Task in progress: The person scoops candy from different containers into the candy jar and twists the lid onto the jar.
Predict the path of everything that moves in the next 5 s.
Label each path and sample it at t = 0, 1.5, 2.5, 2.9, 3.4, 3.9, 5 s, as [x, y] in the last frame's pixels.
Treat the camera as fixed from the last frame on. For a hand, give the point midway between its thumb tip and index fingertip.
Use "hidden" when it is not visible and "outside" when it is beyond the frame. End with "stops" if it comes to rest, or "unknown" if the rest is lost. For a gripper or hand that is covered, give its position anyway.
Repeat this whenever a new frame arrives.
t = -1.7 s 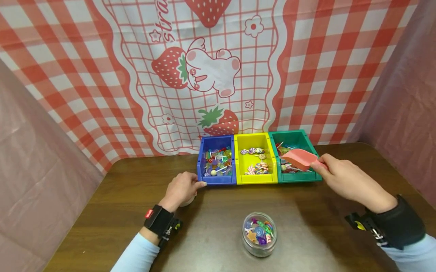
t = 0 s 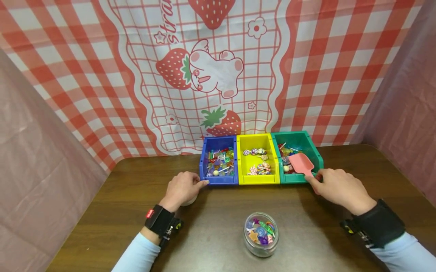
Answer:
round white jar lid: [189, 202] [189, 202] [189, 202] [189, 202] [189, 202] hidden [213, 194]
left hand: [209, 182] [235, 184] [234, 186] [234, 187] [227, 185] [212, 188] [221, 194]
right hand: [314, 183] [282, 184] [281, 183] [281, 183] [282, 183] [284, 187] [288, 184]

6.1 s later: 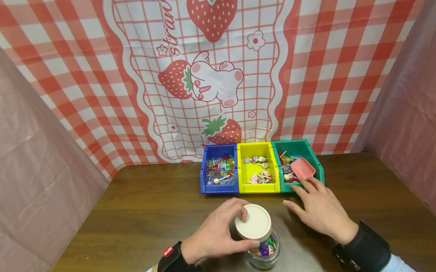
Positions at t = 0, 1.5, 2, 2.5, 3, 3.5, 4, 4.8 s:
round white jar lid: [253, 223] [263, 238] [263, 239] [263, 239] [262, 240] stops
left hand: [254, 231] [264, 232] [261, 232] [262, 233] stops
right hand: [290, 194] [261, 227] [261, 248] [261, 248] [263, 256] [261, 253] [266, 256] [267, 255]

